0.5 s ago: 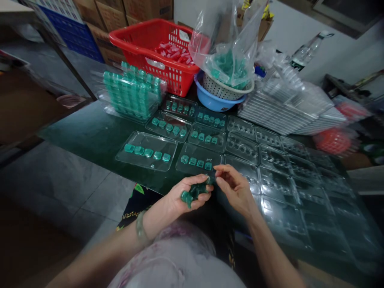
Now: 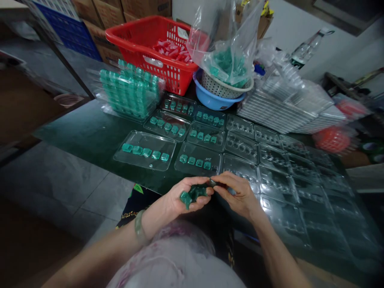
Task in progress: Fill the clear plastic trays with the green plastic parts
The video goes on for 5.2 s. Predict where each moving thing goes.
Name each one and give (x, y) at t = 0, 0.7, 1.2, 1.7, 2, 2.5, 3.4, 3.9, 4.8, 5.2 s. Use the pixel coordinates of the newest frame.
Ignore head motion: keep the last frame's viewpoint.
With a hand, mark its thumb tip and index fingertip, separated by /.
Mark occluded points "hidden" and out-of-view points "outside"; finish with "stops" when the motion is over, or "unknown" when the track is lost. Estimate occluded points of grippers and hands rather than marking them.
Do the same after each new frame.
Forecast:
handful of green plastic parts: (193, 194) (190, 192) (197, 182) (210, 177) (210, 185) (202, 182) (203, 178) (206, 178) (195, 181) (188, 178)
green plastic part: (212, 182) (214, 167) stops
green plastic part: hidden hidden hidden (221, 183) (228, 168) (218, 174) (214, 177) (216, 176) (226, 148) (219, 140)
left hand: (206, 179)/(212, 186) (200, 176)/(210, 179) (201, 177)/(205, 165) (211, 162)/(217, 165) (221, 173)/(222, 171) (217, 173)/(215, 176) (211, 180)/(216, 181) (215, 179)/(219, 179) (209, 168)/(209, 174) (196, 163)/(203, 168)
right hand: (219, 187)/(211, 180) (217, 168)/(214, 168) (212, 189)/(208, 176) (226, 188)/(224, 184) (233, 173)/(232, 166) (218, 180)/(215, 180) (222, 182)/(217, 184) (222, 181)/(216, 179) (228, 151)/(227, 146) (222, 140)/(220, 138)

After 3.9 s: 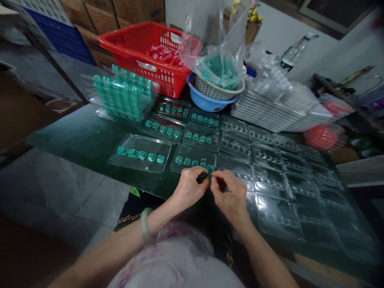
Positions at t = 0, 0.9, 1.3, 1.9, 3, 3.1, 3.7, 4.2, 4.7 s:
handful of green plastic parts: (201, 178) (190, 182) (183, 178) (185, 179) (210, 182) (214, 181) (217, 178) (201, 163) (194, 162)
green plastic part: (210, 176) (220, 149) (214, 140) stops
green plastic part: hidden hidden hidden hidden hidden hidden (225, 163) (228, 124) (223, 123)
left hand: (209, 178)/(213, 178) (203, 168)/(203, 174) (190, 164)/(198, 168) (193, 165)/(198, 168) (212, 157)/(222, 170) (218, 156)/(228, 169) (228, 161)/(224, 160) (204, 146)/(210, 151) (197, 146)/(204, 151)
right hand: (217, 180)/(210, 179) (222, 151)/(221, 146) (216, 141)/(214, 139) (213, 141)/(215, 142) (218, 173)/(213, 170) (224, 173)/(219, 168) (232, 165)/(229, 160) (231, 126)/(231, 123) (223, 123)/(222, 123)

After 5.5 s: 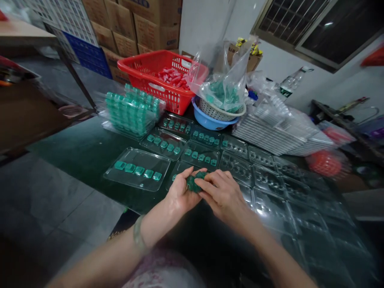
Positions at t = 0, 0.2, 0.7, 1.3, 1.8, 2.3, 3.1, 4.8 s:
handful of green plastic parts: (194, 183) (196, 184) (197, 183) (201, 196) (197, 198) (196, 189) (195, 188) hidden
green plastic part: hidden hidden hidden (213, 186) (212, 187) (234, 146) (229, 144) (230, 143)
left hand: (195, 169)/(202, 168) (198, 170)/(205, 171) (201, 171)/(203, 174) (210, 186)/(214, 183) (208, 184)/(209, 183) (204, 174)/(209, 179) (202, 176)/(205, 177) unknown
right hand: (205, 190)/(196, 184) (207, 192)/(199, 189) (204, 192)/(201, 194) (219, 185)/(218, 188) (218, 187)/(212, 179) (236, 150)/(235, 146) (232, 145)/(230, 144) (274, 62)/(280, 51)

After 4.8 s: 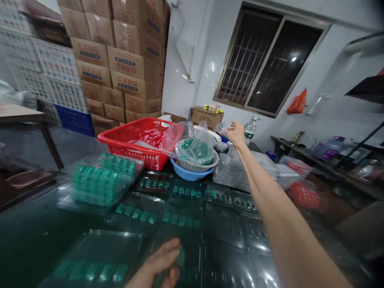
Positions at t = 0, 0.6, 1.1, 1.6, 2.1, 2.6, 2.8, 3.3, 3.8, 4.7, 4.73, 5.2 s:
handful of green plastic parts: hidden (187, 279) (182, 270) (170, 265) (164, 269) outside outside (183, 280) outside outside outside (183, 281)
green plastic part: hidden (205, 261) (228, 196) (221, 194) stops
green plastic part: hidden hidden hidden hidden hidden (185, 268) (191, 278) (201, 270) (200, 278) (205, 272) (205, 273) (230, 194)
right hand: (228, 129)/(230, 122) (211, 269)/(202, 260) (227, 196)/(227, 193) (221, 193)/(220, 192) (222, 196)/(220, 192) (189, 280)/(180, 263) (193, 285)/(185, 270) (204, 278)/(201, 267) (199, 287)/(202, 285) outside/(203, 278) (210, 287)/(203, 277) (231, 193)/(230, 191)

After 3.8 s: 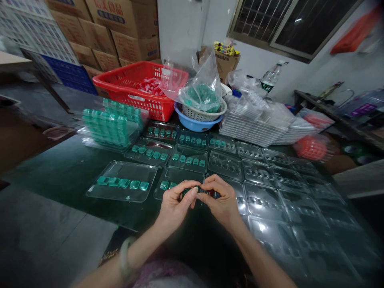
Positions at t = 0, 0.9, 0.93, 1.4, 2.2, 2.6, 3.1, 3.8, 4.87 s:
handful of green plastic parts: (183, 194) (188, 204) (189, 203) (186, 192) (181, 189) (187, 200) (186, 201) (188, 194) (190, 202)
green plastic part: (199, 190) (203, 188) (203, 189) (231, 144) (227, 145) stops
left hand: (197, 191)/(200, 186) (199, 186)/(198, 191) (199, 186)/(199, 191) (193, 182)/(197, 175) (186, 188)/(194, 170) (191, 202)/(205, 177) (197, 188)/(205, 183) (204, 194)/(200, 191) (200, 187)/(200, 188)
right hand: (198, 194)/(200, 193) (206, 196)/(201, 191) (207, 196)/(202, 190) (233, 143)/(232, 141) (214, 154)/(211, 150) (201, 194)/(191, 191) (205, 189)/(199, 193) (205, 193)/(204, 197) (206, 196)/(202, 190)

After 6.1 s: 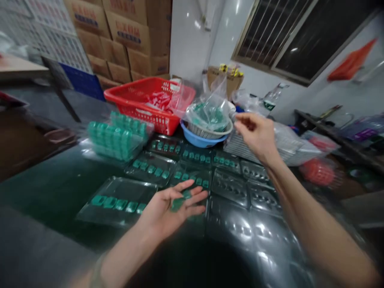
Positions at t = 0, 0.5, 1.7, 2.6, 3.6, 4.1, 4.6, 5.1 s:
handful of green plastic parts: (180, 201) (199, 235) (190, 241) hidden (198, 246) (184, 228) (178, 226) (181, 227)
green plastic part: hidden (208, 222) (207, 235) (212, 248) (215, 230) (239, 164) stops
left hand: (183, 201)/(192, 184) (204, 232)/(215, 202) (204, 243)/(213, 226) (219, 261)/(210, 255) (211, 223)/(212, 230) (196, 208)/(198, 209) (190, 210)/(191, 208) (193, 211)/(195, 208)
right hand: (235, 127)/(232, 119) (212, 229)/(207, 222) (211, 244)/(213, 236) (218, 247)/(218, 249) (226, 237)/(219, 230) (241, 163)/(238, 161) (240, 165)/(238, 162) (239, 165)/(235, 164)

